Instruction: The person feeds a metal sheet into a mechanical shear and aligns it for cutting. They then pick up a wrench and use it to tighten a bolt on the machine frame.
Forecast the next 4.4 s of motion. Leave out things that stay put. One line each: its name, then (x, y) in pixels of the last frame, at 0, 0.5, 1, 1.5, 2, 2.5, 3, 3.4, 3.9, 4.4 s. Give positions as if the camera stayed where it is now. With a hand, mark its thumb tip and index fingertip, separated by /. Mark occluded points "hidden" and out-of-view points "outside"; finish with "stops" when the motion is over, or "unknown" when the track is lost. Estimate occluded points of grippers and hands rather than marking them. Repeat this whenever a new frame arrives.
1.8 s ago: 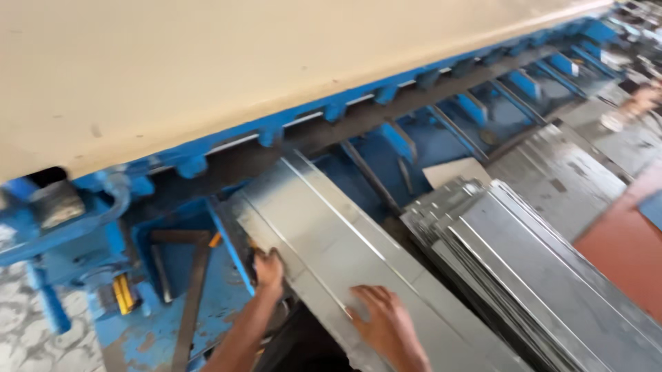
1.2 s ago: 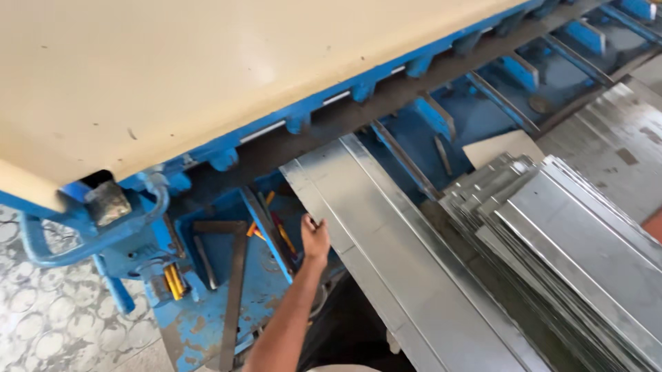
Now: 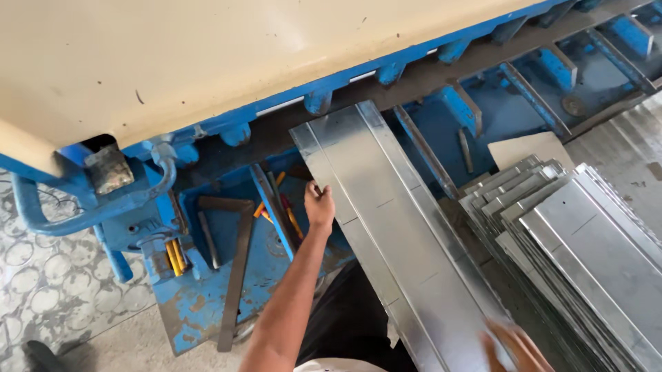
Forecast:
long ribbed galvanized metal sheet: (403, 248) (388, 226) (385, 216) stops
left hand: (327, 186)/(323, 182) (314, 168)/(305, 164) (307, 153)/(303, 151) (307, 146)/(309, 155) stops
right hand: (456, 308)/(472, 283) (401, 188)/(411, 162) (408, 170)/(414, 175) (409, 162)/(416, 163) stops

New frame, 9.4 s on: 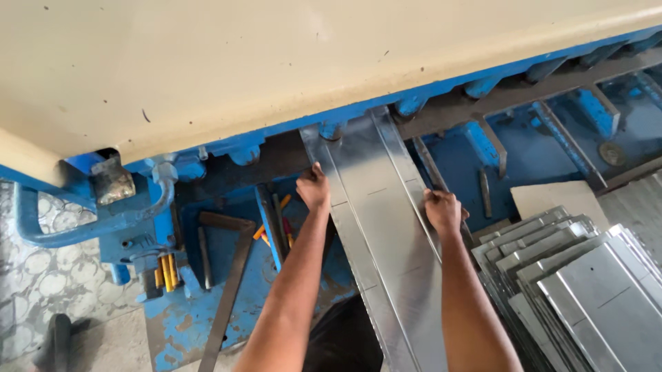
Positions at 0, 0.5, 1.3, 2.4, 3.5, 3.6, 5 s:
left hand: (314, 159)/(316, 169) (324, 181)/(325, 190) (322, 175)/(316, 169) stops

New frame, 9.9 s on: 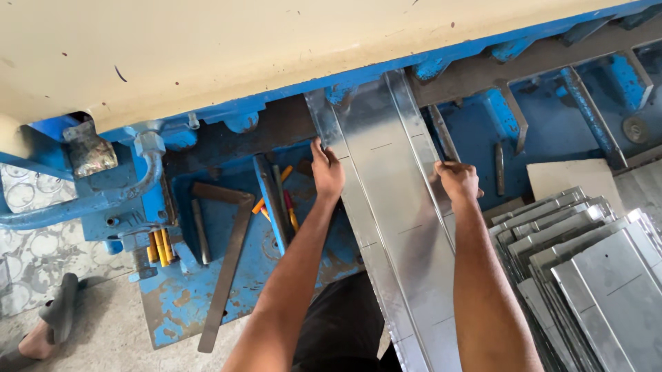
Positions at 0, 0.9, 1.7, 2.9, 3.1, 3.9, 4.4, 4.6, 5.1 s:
long ribbed galvanized metal sheet: (401, 215) (401, 215) (403, 216) (402, 216) (402, 215) (402, 217) (402, 217) (404, 220) (403, 229)
left hand: (328, 148)/(318, 137) (329, 147)/(320, 137) (329, 146)/(321, 136) (329, 147)/(319, 137) (329, 148)/(321, 138) (331, 148)/(324, 139) (331, 148)/(322, 138) (331, 147)/(322, 138) (331, 162)/(316, 153)
right hand: (436, 163)/(439, 165) (438, 163)/(442, 165) (439, 161)/(442, 164) (437, 162)/(442, 165) (436, 163)/(440, 168) (440, 164)/(443, 170) (439, 165)/(443, 169) (438, 167)/(447, 161) (424, 182)/(445, 163)

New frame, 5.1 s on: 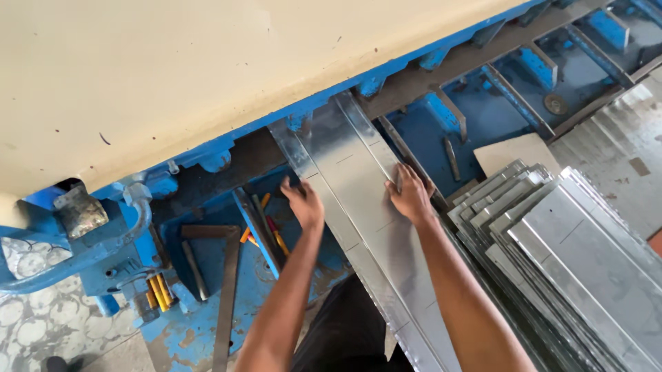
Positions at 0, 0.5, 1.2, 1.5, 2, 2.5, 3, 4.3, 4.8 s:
long ribbed galvanized metal sheet: (381, 227) (375, 214) (383, 214) (375, 212) (379, 210) (373, 204) (376, 208) stops
left hand: (305, 183)/(290, 178) (320, 194)/(323, 201) (300, 163)/(303, 166) (297, 164)/(298, 165) (298, 163)/(301, 170) (295, 160)/(298, 170) stops
right hand: (388, 183)/(402, 163) (377, 164)/(384, 148) (393, 154)/(401, 153) (391, 155)/(397, 154) (396, 158)/(400, 154) (393, 156)/(396, 152) stops

